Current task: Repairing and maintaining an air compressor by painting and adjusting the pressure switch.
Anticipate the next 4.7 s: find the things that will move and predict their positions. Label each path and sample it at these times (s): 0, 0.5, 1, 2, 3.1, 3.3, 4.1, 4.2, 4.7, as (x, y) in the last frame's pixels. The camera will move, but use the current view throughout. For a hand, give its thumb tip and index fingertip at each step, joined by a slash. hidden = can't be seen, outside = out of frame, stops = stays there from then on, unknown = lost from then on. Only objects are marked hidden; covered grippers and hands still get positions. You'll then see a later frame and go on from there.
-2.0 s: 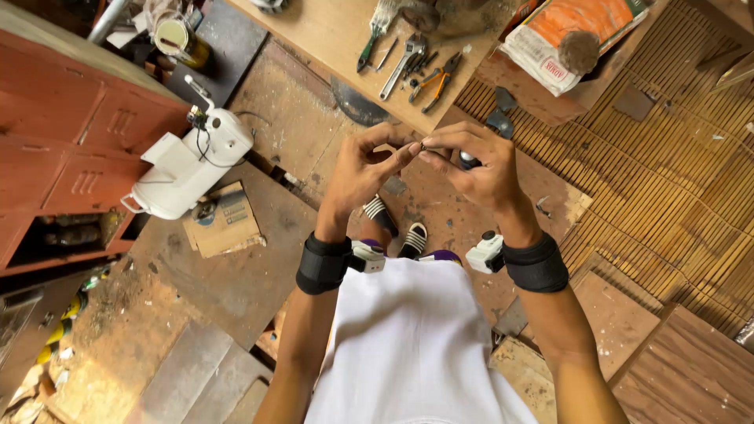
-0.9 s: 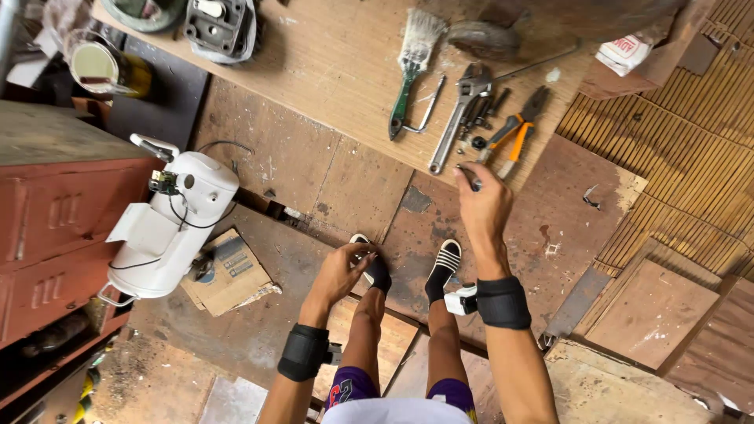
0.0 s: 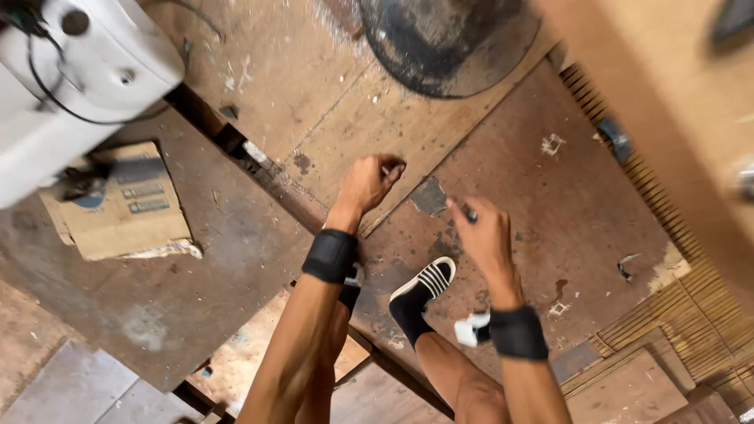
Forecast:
blue-handled screwdriver: (470, 214) (496, 153) (484, 141) (516, 175) (631, 365) (645, 382) (646, 361) (649, 357) (648, 355)
left hand: (402, 166)/(405, 162) (406, 139)/(405, 135) (403, 123)/(404, 120) (380, 133)/(373, 126) (561, 176)/(555, 153) (565, 171)/(581, 143) (569, 211)/(598, 176) stops
right hand: (454, 201)/(462, 194) (486, 150)/(491, 145) (473, 143)/(478, 136) (501, 185)/(512, 181) (601, 321)/(612, 315) (614, 323)/(626, 316) (614, 302)/(626, 295) (614, 300)/(628, 293) (616, 297)/(631, 288)

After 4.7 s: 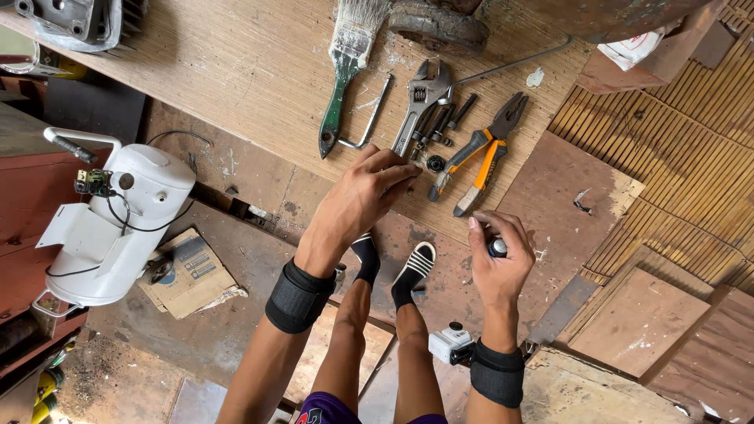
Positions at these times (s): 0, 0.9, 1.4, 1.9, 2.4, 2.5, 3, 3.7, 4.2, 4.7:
blue-handled screwdriver: (497, 246) (494, 255) (498, 254) (499, 260) (480, 260) (474, 256) (465, 237) (450, 211) (456, 214) (465, 230)
left hand: (409, 190)/(418, 168) (412, 204)/(417, 184) (414, 203)/(423, 181) (415, 197)/(420, 176) (424, 222)/(427, 207) (428, 226)/(429, 213) (416, 205)/(419, 181) (415, 200)/(420, 175) stops
right hand: (473, 221)/(479, 214) (472, 231)/(477, 222) (477, 230)/(483, 219) (479, 235)/(484, 225) (457, 233)/(463, 226) (447, 231)/(454, 226) (439, 211)/(459, 183) (430, 195)/(442, 167) (437, 194)/(445, 168) (442, 204)/(447, 194)

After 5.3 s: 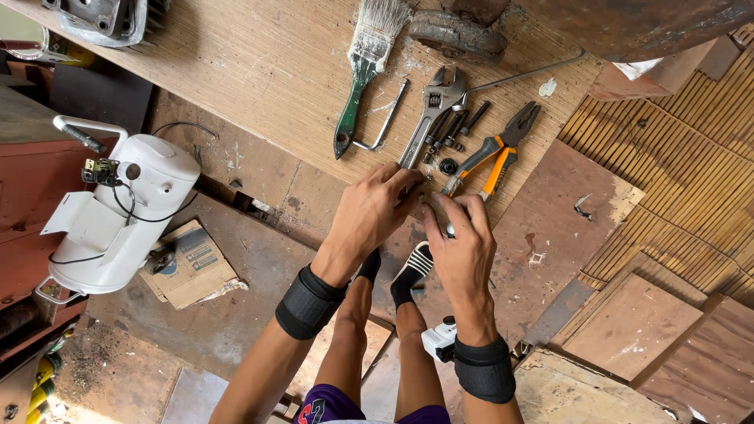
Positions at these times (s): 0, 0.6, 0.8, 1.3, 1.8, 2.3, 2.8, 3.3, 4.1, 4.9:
blue-handled screwdriver: (450, 231) (453, 226) (454, 225) (452, 226) (450, 225) (451, 224) (450, 224) (450, 224) hidden outside
left hand: (416, 196)/(416, 177) (422, 207)/(417, 189) (422, 205)/(417, 191) (420, 202)/(421, 175) (443, 168)/(430, 145) (430, 176)/(425, 161) (420, 184)/(429, 164) (409, 181)/(423, 164) (389, 241)/(387, 227) (439, 119)/(422, 125)
right hand: (426, 211)/(436, 194) (431, 207)/(439, 192) (431, 206)/(438, 194) (434, 207)/(439, 199) (436, 207)/(441, 198) (435, 207)/(440, 197) (432, 202)/(437, 191) (438, 208)/(437, 192) (616, 281)/(635, 257) outside

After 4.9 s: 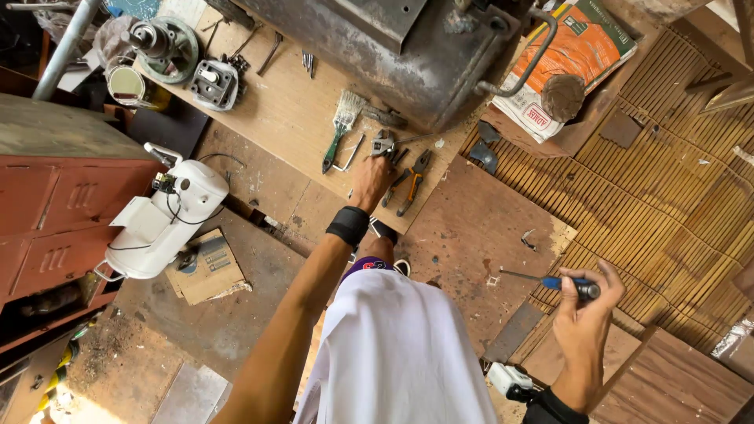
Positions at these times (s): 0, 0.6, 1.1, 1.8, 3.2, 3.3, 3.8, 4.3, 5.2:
blue-handled screwdriver: (551, 283) (566, 240) (696, 151) outside outside outside outside outside outside
left hand: (395, 173)/(384, 175) (390, 167)/(382, 169) (392, 158)/(392, 150) (497, 96)/(506, 37) (508, 20)/outside (510, 20)/outside (512, 22)/outside (513, 17)/outside (524, 16)/(494, 10)
right hand: (568, 283)/(605, 263) (588, 234)/(631, 213) (745, 167)/outside outside outside outside outside outside outside

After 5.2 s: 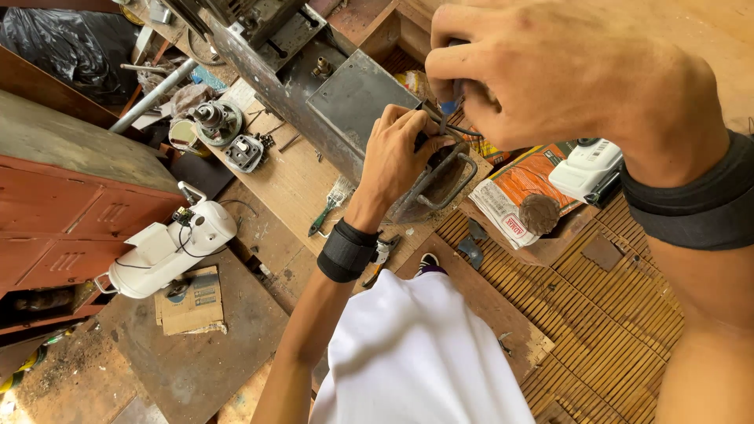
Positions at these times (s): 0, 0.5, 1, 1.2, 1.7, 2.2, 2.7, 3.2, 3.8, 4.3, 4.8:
blue-handled screwdriver: (451, 100) (456, 89) (451, 88) (455, 84) (458, 90) (461, 95) (461, 89) (446, 86) (449, 93) (455, 111) (464, 112)
left hand: (449, 141)/(431, 132) (448, 139)/(446, 119) (449, 136)/(439, 125) (448, 135)/(443, 121) (448, 139)/(441, 123) (433, 155)/(433, 138) (427, 160)/(425, 144) (442, 144)/(428, 130) (447, 147)/(422, 134) (411, 164)/(404, 161) (416, 162)/(405, 156)
right hand: (454, 93)/(454, 86) (463, 86)/(473, 64) (447, 85)/(450, 54) (459, 87)/(462, 68) (452, 101)/(454, 73) (457, 101)/(457, 79) (432, 100)/(433, 39) (421, 95)/(456, 52) (432, 101)/(417, 63) (437, 121)/(415, 68) (452, 123)/(435, 65)

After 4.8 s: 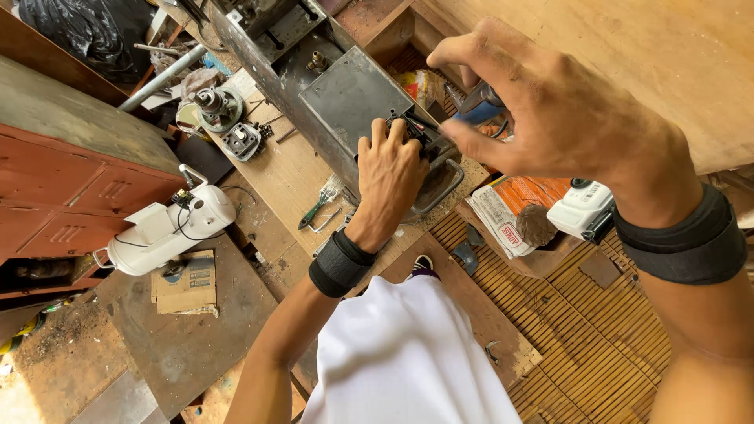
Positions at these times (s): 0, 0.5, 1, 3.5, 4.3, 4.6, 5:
blue-handled screwdriver: (469, 115) (485, 117) (495, 98) (531, 180) (523, 172) (519, 165) (497, 153)
left hand: (421, 162)/(410, 155) (417, 157)/(409, 153) (425, 157)/(414, 148) (348, 189)/(346, 186) (449, 199)/(460, 177) (451, 196)/(455, 179) (446, 189)/(452, 176)
right hand: (456, 126)/(443, 65) (484, 136)/(462, 73) (468, 126)/(472, 63) (559, 205)/(582, 179) (499, 180)/(541, 142) (494, 177)/(535, 133) (475, 168)/(512, 126)

